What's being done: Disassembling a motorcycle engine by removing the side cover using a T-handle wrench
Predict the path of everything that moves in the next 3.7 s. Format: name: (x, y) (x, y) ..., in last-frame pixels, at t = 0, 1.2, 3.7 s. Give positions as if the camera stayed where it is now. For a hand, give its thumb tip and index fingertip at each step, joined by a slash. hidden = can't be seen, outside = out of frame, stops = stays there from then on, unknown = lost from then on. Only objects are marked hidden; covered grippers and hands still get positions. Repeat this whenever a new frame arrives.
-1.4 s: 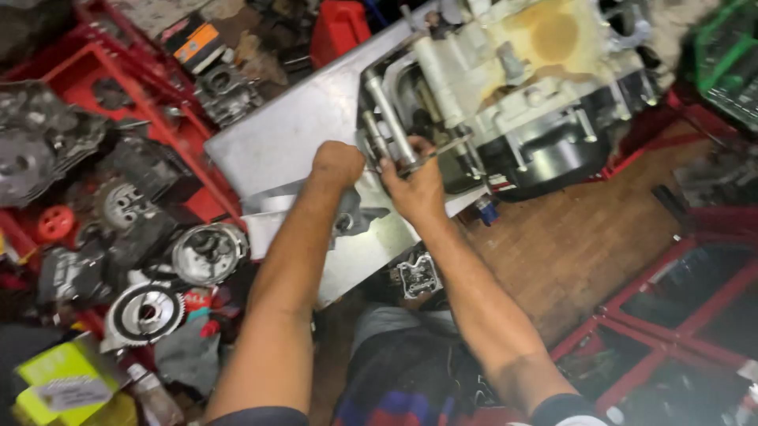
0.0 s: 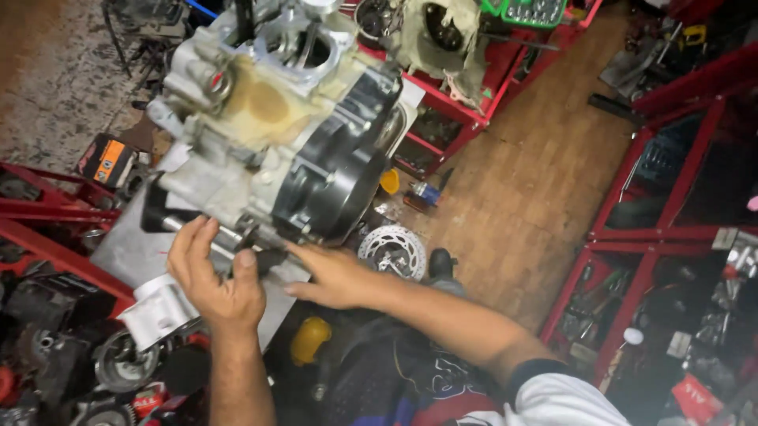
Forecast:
motorcycle engine with black side cover on stand: (284, 124) (259, 104) hidden
left hand: (251, 256)/(215, 223) (178, 208)/(166, 204) (522, 210)/(527, 187)
right hand: (287, 289)/(284, 241) (405, 26)/(362, 58) (723, 218)/(717, 217)

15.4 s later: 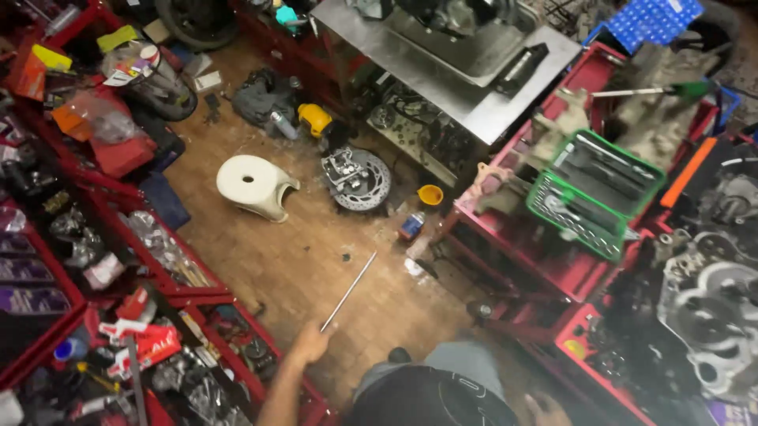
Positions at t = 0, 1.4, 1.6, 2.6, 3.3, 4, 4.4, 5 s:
steel T-handle wrench: (348, 292) outside outside outside (340, 10) (333, 1) outside outside
left hand: (339, 322)/(339, 325) outside outside (287, 8)/(283, 33) outside/(282, 10) (286, 22)/(308, 31) (292, 11)/(311, 17) outside/(317, 14)
right hand: (514, 382)/(521, 379) (295, 18)/(311, 22) (298, 15)/(311, 18) outside/(288, 7) (268, 64)/(273, 68) unknown

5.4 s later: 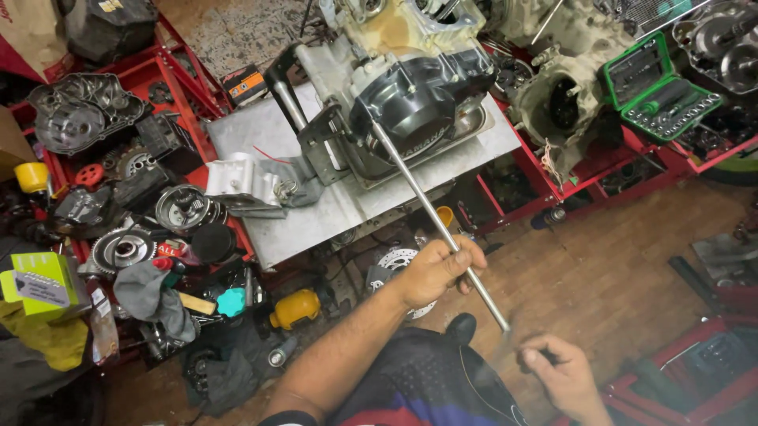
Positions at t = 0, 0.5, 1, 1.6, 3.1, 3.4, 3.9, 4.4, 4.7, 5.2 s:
steel T-handle wrench: (447, 234) (468, 244) (474, 201) (495, 206) (483, 204) (488, 213) (493, 217) (495, 220) (514, 214) (519, 189)
left hand: (469, 256)/(482, 266) (496, 276)/(496, 285) (505, 225)/(505, 242) (564, 302)/(569, 306) (543, 275)/(537, 264) (534, 271)/(526, 257) (522, 248)/(517, 239) (511, 211)/(511, 226) (531, 209)/(527, 223) (536, 184)/(531, 199)
right hand: (526, 351)/(523, 360) (499, 343)/(504, 304) (512, 288)/(513, 259) (591, 295)/(592, 230) (574, 375)/(569, 369) (537, 358)/(547, 359) (562, 327)/(567, 320) (543, 335)/(561, 289) (541, 295)/(538, 269) (563, 255)/(542, 243)

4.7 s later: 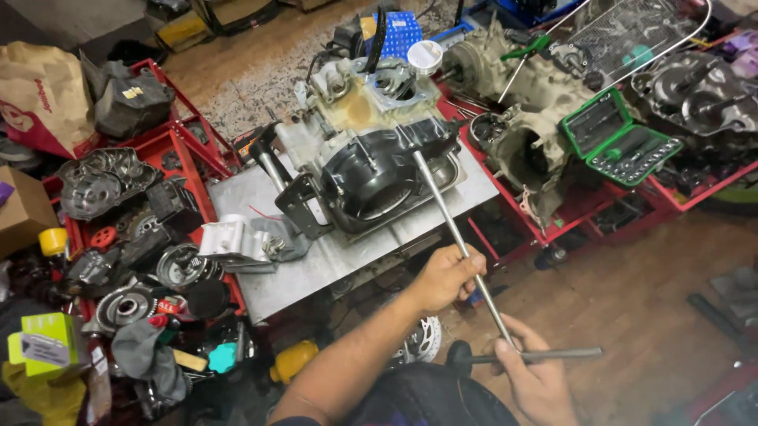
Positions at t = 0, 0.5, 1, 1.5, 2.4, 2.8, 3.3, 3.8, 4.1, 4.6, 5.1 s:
steel T-handle wrench: (470, 263) (475, 238) (479, 232) (469, 220) (479, 230) (476, 232) (479, 236) (479, 238) (483, 236) (502, 234) (506, 213)
left hand: (482, 259)/(482, 271) (489, 234)/(488, 247) (531, 299)/(528, 328) (533, 297)/(547, 309) (524, 294)/(521, 282) (523, 286)/(519, 280) (518, 277)/(511, 269) (498, 263)/(498, 254) (492, 243)/(497, 243) (513, 232)/(516, 244) (512, 210)/(519, 226)
right hand: (500, 343)/(499, 316) (521, 301)/(503, 290) (550, 302)/(546, 257) (535, 285)/(548, 308) (552, 377)/(556, 382) (506, 380)/(499, 340) (561, 378)/(563, 380) (544, 358)/(549, 347) (556, 350)/(559, 348) (546, 309)/(543, 288) (554, 268)/(544, 250)

